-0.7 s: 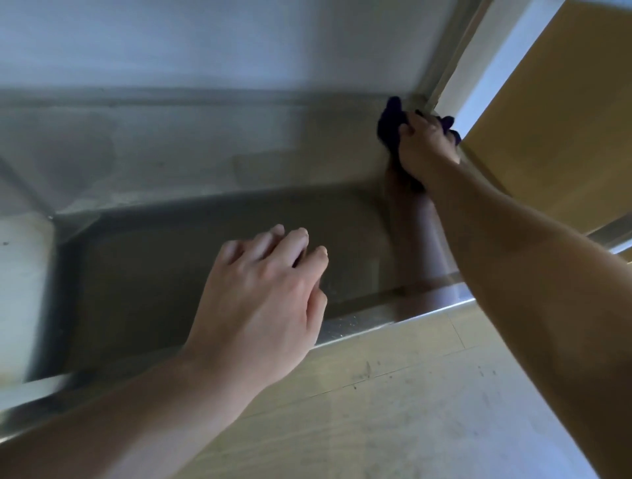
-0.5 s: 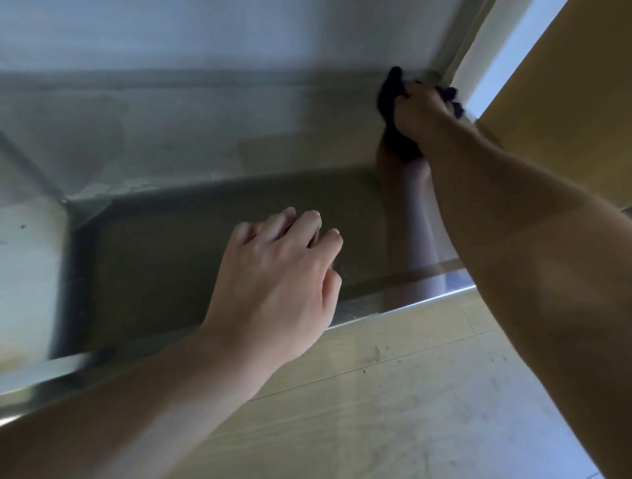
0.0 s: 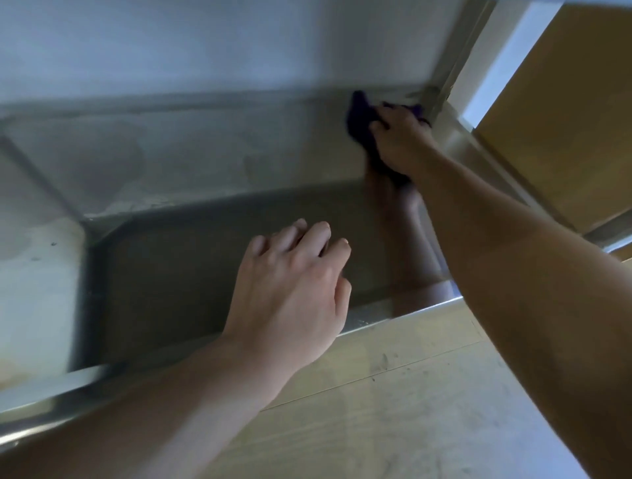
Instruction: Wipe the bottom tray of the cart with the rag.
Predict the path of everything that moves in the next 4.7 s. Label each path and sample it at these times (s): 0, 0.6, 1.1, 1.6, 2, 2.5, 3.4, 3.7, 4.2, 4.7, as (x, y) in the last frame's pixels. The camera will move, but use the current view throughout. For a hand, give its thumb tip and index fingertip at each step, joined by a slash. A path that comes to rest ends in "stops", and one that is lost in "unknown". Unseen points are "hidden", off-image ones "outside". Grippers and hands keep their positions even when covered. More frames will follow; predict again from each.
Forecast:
purple rag: (378, 133) (334, 152) (168, 177) (153, 160) (288, 138) (293, 128) (83, 156) (115, 179) (122, 294) (123, 315)
left hand: (332, 270)/(330, 258) (305, 276)/(318, 241) (81, 282)/(105, 249) (90, 284)/(110, 252) (103, 286)/(117, 261) (108, 280)/(126, 254) (123, 280)/(135, 241) (120, 282)/(140, 243) (18, 314)/(35, 324) (68, 307)/(61, 298)
right hand: (372, 121)/(369, 108) (325, 144)/(318, 129) (168, 180)/(157, 155) (146, 164)/(135, 143) (271, 134)/(277, 119) (283, 117)/(284, 107) (77, 160)/(55, 148) (118, 181)/(104, 164) (112, 313)/(114, 275) (70, 362)/(143, 289)

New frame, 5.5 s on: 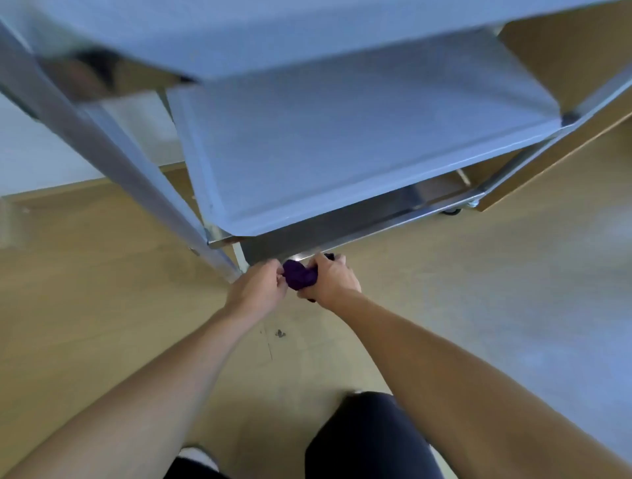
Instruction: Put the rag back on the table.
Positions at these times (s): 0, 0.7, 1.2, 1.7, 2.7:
purple rag: (304, 275) hidden hidden hidden outside

